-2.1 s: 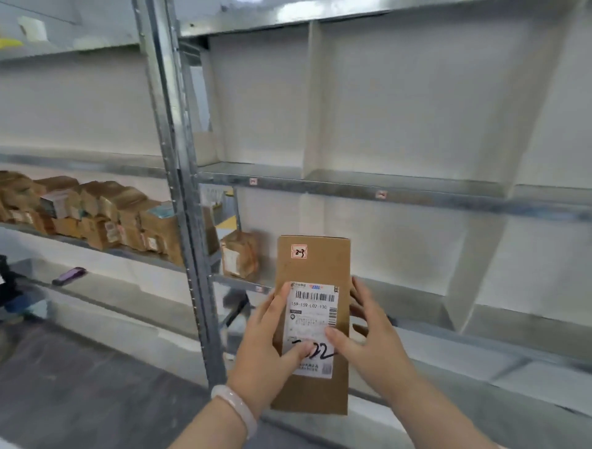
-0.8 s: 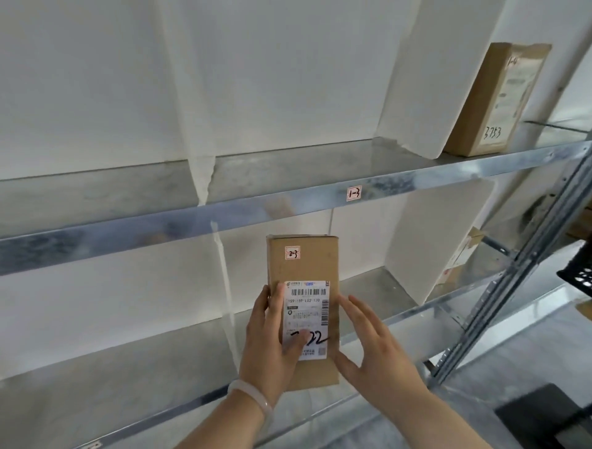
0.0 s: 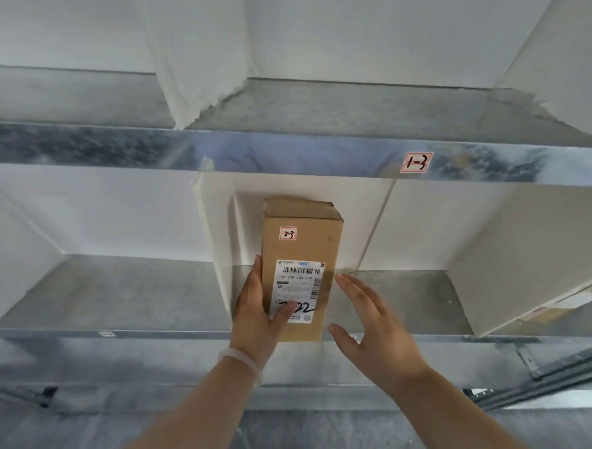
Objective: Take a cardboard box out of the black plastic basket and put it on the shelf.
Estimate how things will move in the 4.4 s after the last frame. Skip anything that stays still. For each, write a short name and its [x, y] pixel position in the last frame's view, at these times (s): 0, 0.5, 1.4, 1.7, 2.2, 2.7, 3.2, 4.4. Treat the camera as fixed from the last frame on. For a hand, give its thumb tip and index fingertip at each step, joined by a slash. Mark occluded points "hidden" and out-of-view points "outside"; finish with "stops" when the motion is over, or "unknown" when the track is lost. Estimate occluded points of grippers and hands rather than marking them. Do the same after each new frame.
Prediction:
tall cardboard box marked 7022: [300, 273] [297, 272] [305, 261] [305, 261] hidden hidden hidden hidden
left hand: [295, 303]/[263, 260] [296, 303]/[280, 271] [146, 428]/[98, 386] outside unknown
right hand: [330, 326]/[339, 273] [328, 330]/[332, 281] outside/[148, 397] outside unknown

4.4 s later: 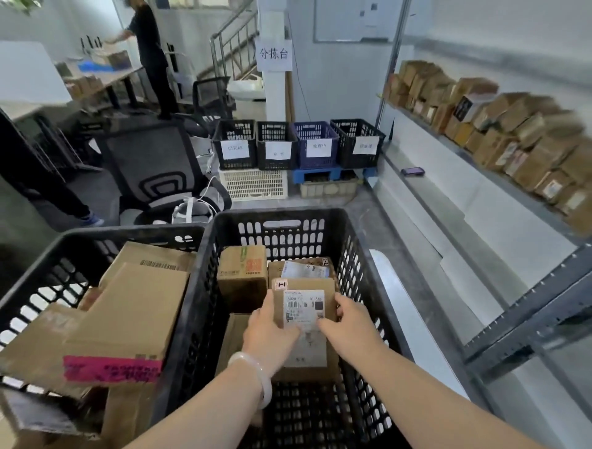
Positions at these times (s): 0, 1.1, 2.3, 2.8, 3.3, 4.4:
cardboard box with 1-1 sticker: [304, 329] outside outside outside outside outside
left hand: [300, 323]/[284, 288] outside outside outside outside outside
right hand: [320, 318]/[318, 297] outside outside outside outside outside

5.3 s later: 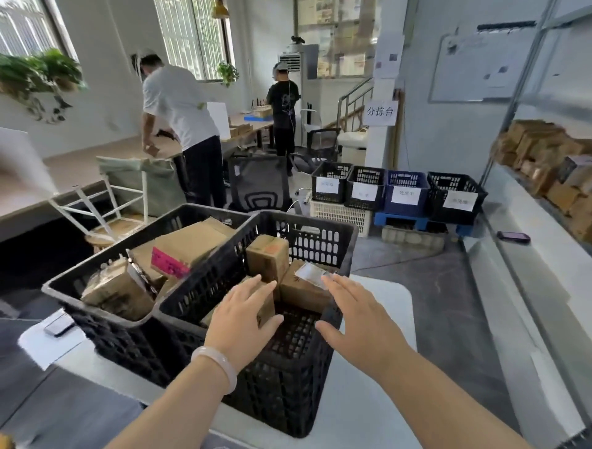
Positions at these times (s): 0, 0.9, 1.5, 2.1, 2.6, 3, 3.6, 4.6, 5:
cardboard box marked 7786: [265, 310] [241, 308] [267, 243] [268, 232] [247, 230] [242, 230] [340, 210] hidden hidden
left hand: [281, 313]/[274, 279] [245, 317]/[252, 289] [237, 243]/[242, 223] [259, 241]/[257, 225] [251, 246]/[231, 217] [226, 242]/[223, 211] [321, 223]/[306, 183] unknown
right hand: [315, 320]/[322, 272] [261, 297]/[275, 273] [303, 240]/[317, 238] [278, 240]/[303, 226] [235, 248]/[244, 221] [258, 250]/[276, 214] [349, 243]/[400, 210] unknown

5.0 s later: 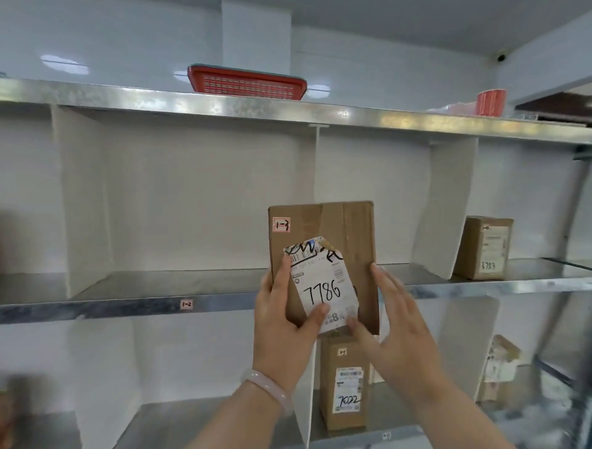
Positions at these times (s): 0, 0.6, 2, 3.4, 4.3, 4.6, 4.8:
cardboard box marked 7786: [324, 270] [360, 241] [409, 236] hidden hidden hidden hidden
left hand: [326, 306]/[289, 259] [375, 282]/[353, 240] [354, 267]/[337, 238] unknown
right hand: [347, 320]/[373, 266] [391, 309]/[409, 265] [395, 283]/[396, 250] unknown

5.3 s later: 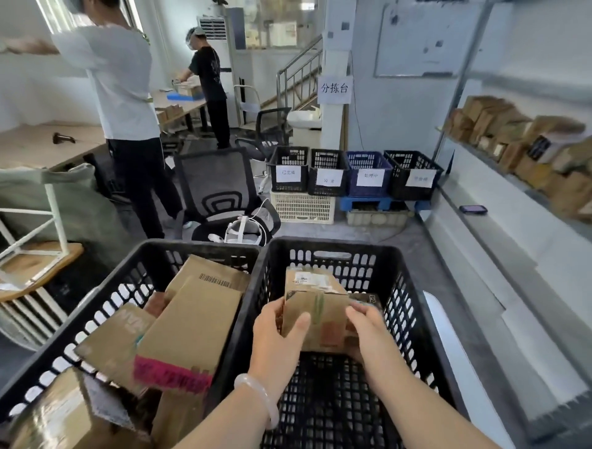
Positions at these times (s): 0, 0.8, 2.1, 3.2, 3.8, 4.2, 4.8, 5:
narrow taped cardboard box with 1-2 sticker: [317, 311] [348, 297] hidden hidden hidden hidden hidden hidden
left hand: [306, 314]/[292, 297] [328, 348]/[312, 302] unknown
right hand: [343, 308]/[340, 304] [356, 345]/[382, 305] unknown

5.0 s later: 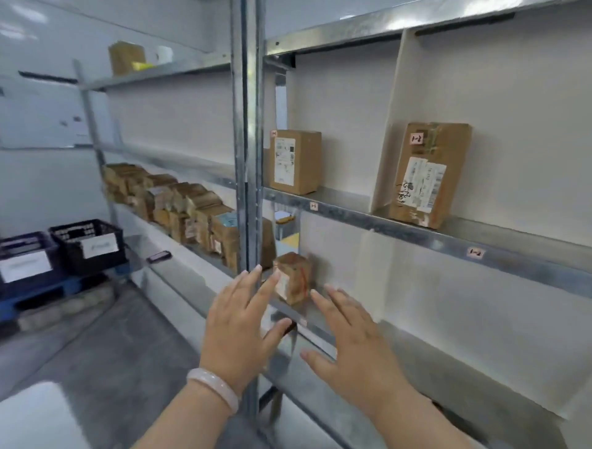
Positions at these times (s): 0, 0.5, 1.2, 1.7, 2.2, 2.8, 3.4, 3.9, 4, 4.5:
printed cardboard box with 2-2 sticker: outside outside outside outside outside outside [369, 381] outside outside [541, 396]
left hand: [288, 320]/[274, 274] outside outside outside outside outside [364, 442]/[305, 367] outside outside [543, 439]/[504, 336]
right hand: [302, 351]/[313, 291] outside outside outside outside outside outside/[500, 379] unknown

